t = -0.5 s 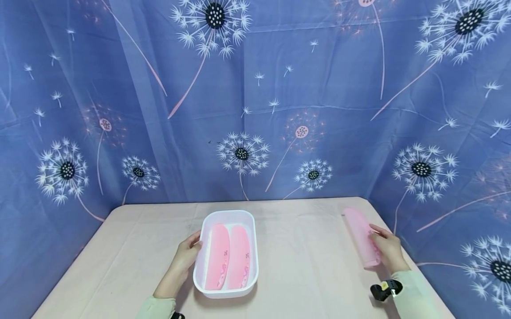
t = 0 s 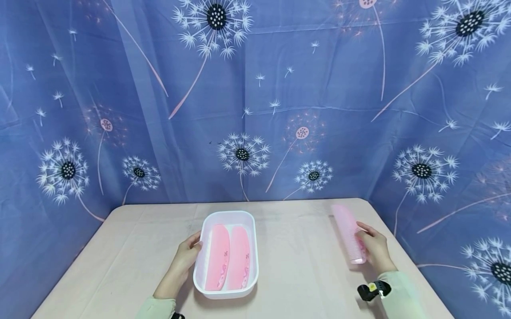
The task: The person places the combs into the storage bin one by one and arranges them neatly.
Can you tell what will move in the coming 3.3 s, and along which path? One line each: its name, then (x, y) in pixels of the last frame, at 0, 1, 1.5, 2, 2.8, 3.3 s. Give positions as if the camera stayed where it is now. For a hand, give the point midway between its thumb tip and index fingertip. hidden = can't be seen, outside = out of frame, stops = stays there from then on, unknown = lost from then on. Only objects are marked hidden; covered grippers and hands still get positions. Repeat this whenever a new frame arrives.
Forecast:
pink plastic comb: (349, 234) (321, 233) (302, 232) (283, 234) (258, 243) (255, 245)
right hand: (360, 229) (332, 228) (313, 226) (293, 229) (268, 235) (263, 237)

